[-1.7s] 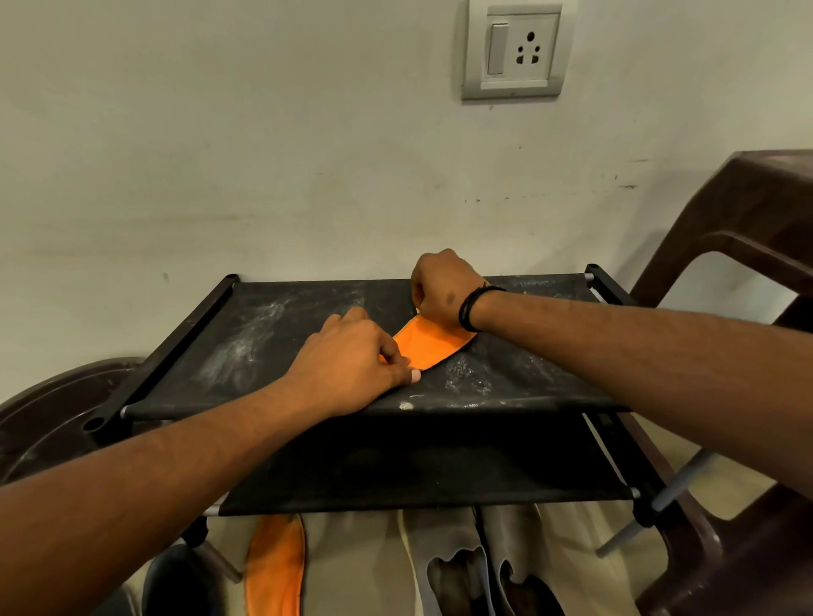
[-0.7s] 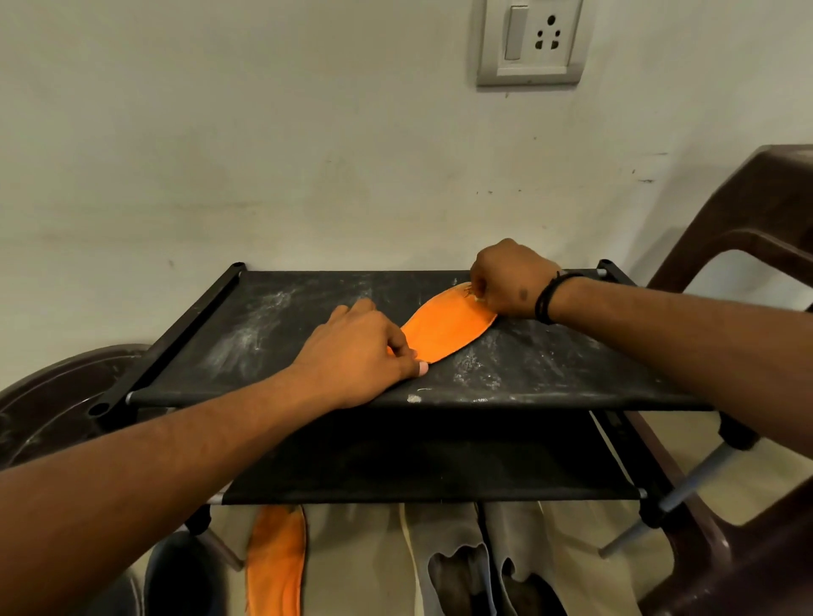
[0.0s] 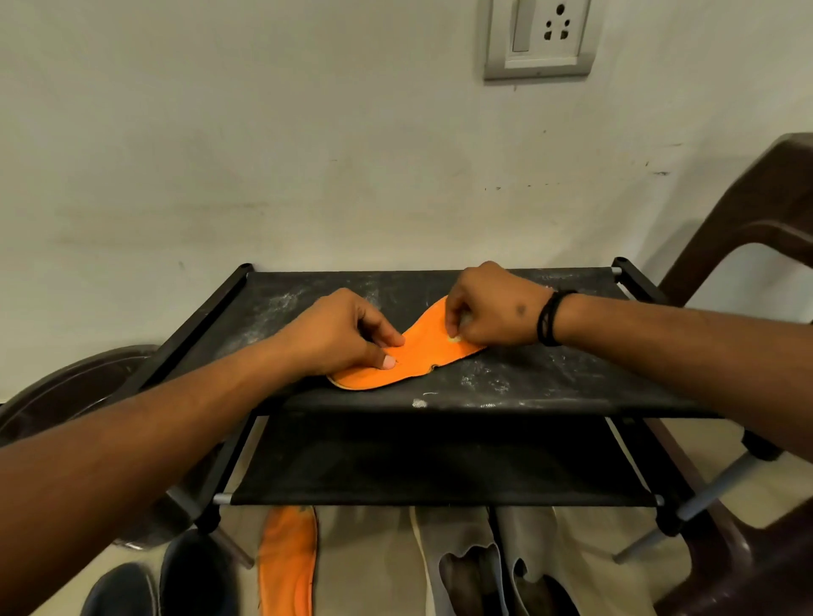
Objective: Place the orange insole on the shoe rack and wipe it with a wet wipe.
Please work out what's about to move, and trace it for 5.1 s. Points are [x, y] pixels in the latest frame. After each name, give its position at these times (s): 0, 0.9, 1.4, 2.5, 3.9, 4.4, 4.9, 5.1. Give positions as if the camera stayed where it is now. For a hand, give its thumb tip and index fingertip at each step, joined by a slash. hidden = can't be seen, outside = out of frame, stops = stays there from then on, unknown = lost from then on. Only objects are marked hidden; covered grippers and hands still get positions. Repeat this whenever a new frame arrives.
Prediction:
orange insole: [417, 349] [414, 344] [414, 346] [409, 347] hidden outside [354, 593] [344, 602]
crumpled yellowish wet wipe: [455, 337] hidden hidden hidden [356, 447] [405, 594] [384, 542] [343, 543]
left hand: [391, 365]/[403, 344] [396, 363]/[383, 354] [395, 363]/[378, 354] [393, 361]/[372, 353] outside outside [325, 604]/[311, 609] outside
right hand: [468, 323]/[454, 334] [460, 295]/[457, 303] [478, 308]/[464, 316] [449, 302]/[442, 309] [319, 531]/[300, 525] outside [376, 551]/[370, 562] [373, 546]/[369, 554]

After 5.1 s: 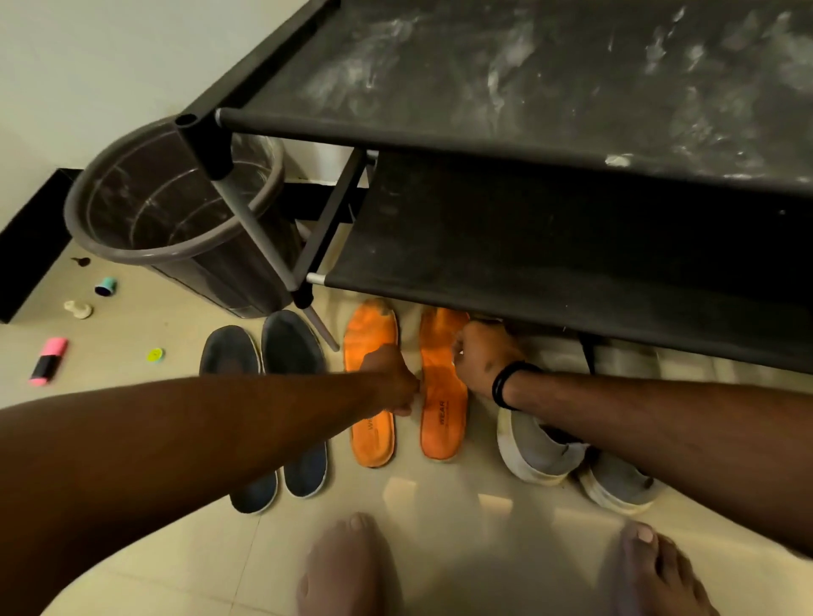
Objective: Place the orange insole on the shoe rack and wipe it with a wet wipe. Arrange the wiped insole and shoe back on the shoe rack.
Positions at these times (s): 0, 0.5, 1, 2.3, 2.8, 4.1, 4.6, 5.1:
crumpled yellowish wet wipe: [422, 350] [289, 316] [140, 176] [200, 235] [200, 235] hidden hidden hidden
black insole: [232, 362] [232, 362] [232, 362] [230, 386] [175, 380] outside [403, 57] [396, 75]
black insole: [295, 358] [295, 358] [295, 358] [305, 367] [242, 356] outside [544, 88] [519, 84]
left hand: [388, 402]/[375, 400] [253, 348]/[267, 345] [56, 173]/[70, 161] [268, 419]/[221, 397] [187, 413]/[145, 398] outside [399, 3]/[374, 23] [341, 62]/[340, 39]
right hand: [459, 355]/[454, 362] [246, 326]/[250, 314] [77, 170]/[59, 176] [283, 434]/[287, 382] [241, 411]/[233, 390] outside [594, 65]/[621, 4] [570, 90]/[572, 77]

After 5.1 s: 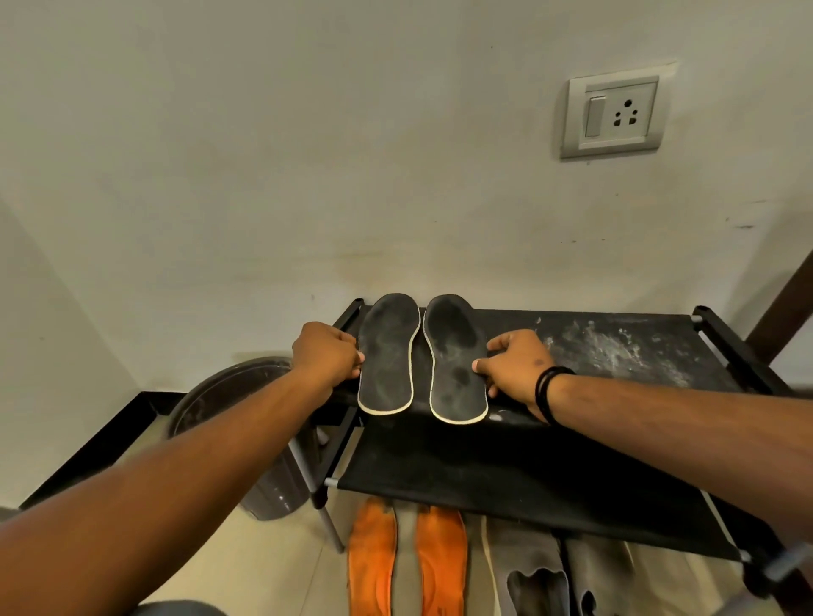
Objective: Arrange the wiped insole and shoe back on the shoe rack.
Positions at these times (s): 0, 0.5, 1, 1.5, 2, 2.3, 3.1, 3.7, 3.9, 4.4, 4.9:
orange insole: [441, 565] [441, 565] [441, 565] [441, 565] [441, 565] [436, 573] [421, 582] [435, 555] [472, 530] [619, 282] [630, 336]
orange insole: [372, 561] [372, 561] [372, 561] [372, 561] [372, 561] [370, 574] [382, 575] [384, 613] outside [455, 320] [540, 348]
left hand: [357, 357]/[357, 350] [366, 359]/[359, 344] [370, 348]/[369, 356] [374, 539]/[385, 554] [374, 596]/[376, 595] outside/[363, 604] [385, 595]/[359, 582] [377, 589]/[366, 612] [358, 594]/outside [429, 328]/[407, 358] [526, 360]/[529, 370]
right hand: [478, 368]/[479, 361] [471, 366]/[479, 338] [446, 337]/[445, 333] [373, 510]/[365, 527] [413, 584]/[416, 578] [440, 603]/[449, 578] [424, 599]/[423, 587] [419, 547]/[411, 539] [437, 513]/[400, 467] [633, 276]/[594, 248] [647, 341]/[627, 312]

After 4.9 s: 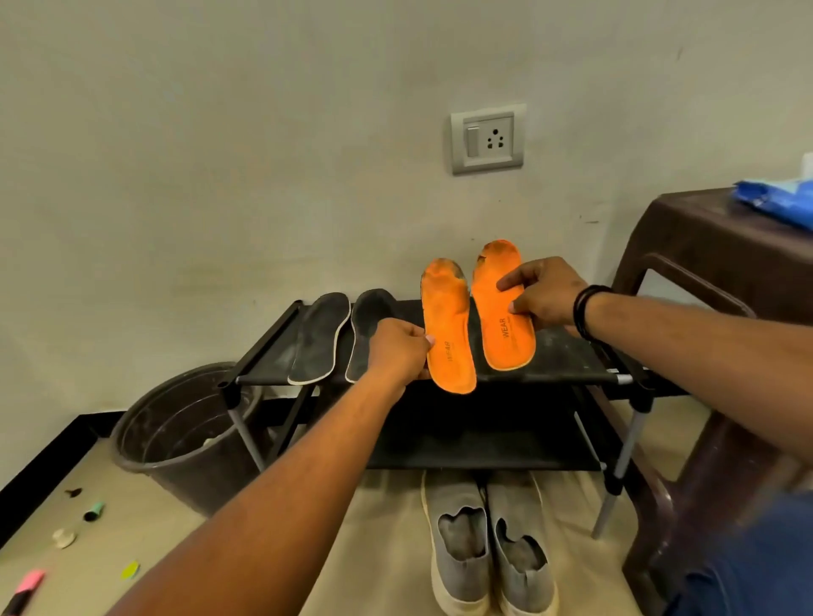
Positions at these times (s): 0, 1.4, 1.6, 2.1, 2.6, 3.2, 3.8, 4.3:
orange insole: [502, 306] [509, 329] [509, 329] [504, 335] stops
grey slip-on shoe: [457, 540] [457, 540] [457, 540] [457, 540] [457, 540] [460, 533] [461, 539] [415, 559]
grey slip-on shoe: [522, 544] [522, 544] [522, 544] [522, 544] [522, 544] [516, 541] [520, 545] [479, 555]
left hand: [431, 332]/[434, 340] [436, 347]/[438, 345] [437, 345]/[438, 343] [453, 321]/[462, 332] [452, 490]/[459, 498] [452, 539]/[456, 534] [441, 543]/[441, 550] [413, 572]/[405, 571]
right hand: [515, 309]/[501, 289] [534, 333]/[536, 330] [532, 334]/[536, 329] [483, 319]/[484, 314] [474, 512]/[479, 517] [503, 528]/[521, 522] [531, 555]/[539, 551] [497, 553]/[500, 557]

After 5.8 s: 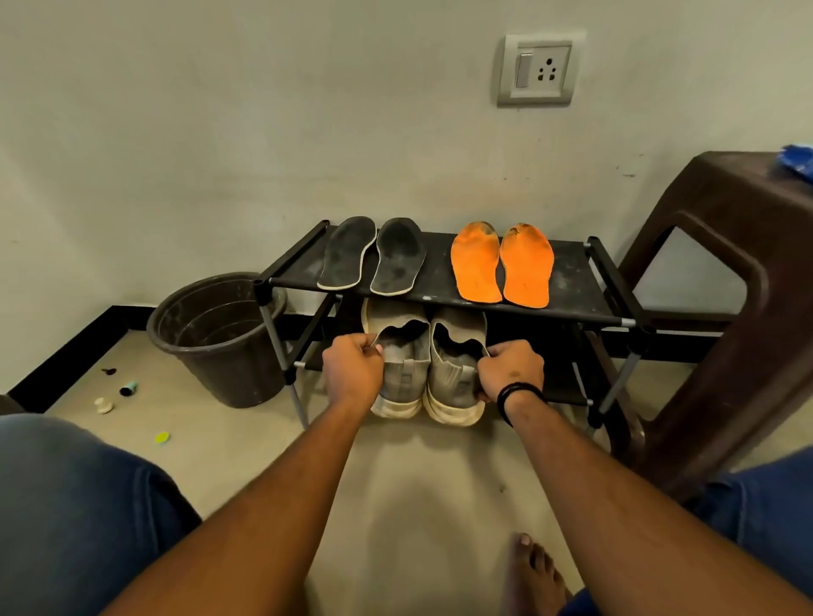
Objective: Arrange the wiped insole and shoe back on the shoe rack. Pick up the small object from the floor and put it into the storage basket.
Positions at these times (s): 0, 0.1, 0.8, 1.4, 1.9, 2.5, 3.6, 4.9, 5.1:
small orange-topped stamp: [121, 474] [121, 474] [121, 474] [121, 474] [121, 474] [121, 474] [121, 474] [114, 277] [246, 194]
small green-topped stamp: [163, 437] [163, 437] [163, 437] [163, 437] [163, 437] [163, 437] [163, 437] [160, 255] [300, 165]
left hand: [376, 346]/[381, 344] [379, 338]/[382, 336] [381, 326]/[383, 320] [382, 326]/[391, 336] [380, 325]/[383, 334] [246, 300]/[259, 332] [126, 472]/[110, 481] [127, 274]/[124, 284] [254, 195]/[246, 203]
right hand: [480, 363]/[475, 370] [482, 355]/[478, 362] [477, 343]/[474, 345] [481, 333]/[482, 336] [451, 324]/[448, 329] [260, 291]/[259, 297] [153, 448]/[164, 432] [155, 255]/[165, 254] [289, 165]/[304, 165]

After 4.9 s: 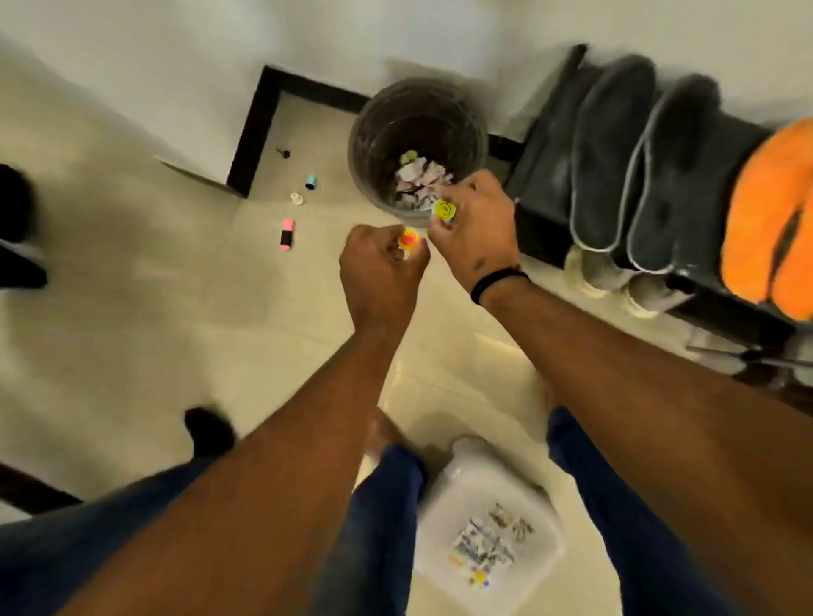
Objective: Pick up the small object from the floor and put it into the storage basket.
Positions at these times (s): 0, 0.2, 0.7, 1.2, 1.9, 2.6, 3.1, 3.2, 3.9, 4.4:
small orange-topped stamp: [408, 240] [612, 259] outside outside hidden hidden hidden hidden hidden hidden
small green-topped stamp: [443, 210] [687, 218] outside outside hidden hidden hidden hidden hidden hidden
pink and black highlighter: [287, 234] [287, 234] [287, 234] [287, 234] [287, 234] [287, 234] [287, 234] [287, 234] [287, 234] [271, 222]
left hand: [421, 241]/[410, 237] [619, 268]/[596, 255] outside outside outside outside [322, 219]/[327, 220] [302, 222]/[307, 223] [297, 231]/[285, 234] [278, 229]/[279, 231]
right hand: [440, 213]/[442, 198] [677, 222]/[690, 201] outside outside outside outside [334, 213]/[343, 200] [310, 218]/[320, 202] [306, 206]/[292, 194] [283, 204]/[279, 197]

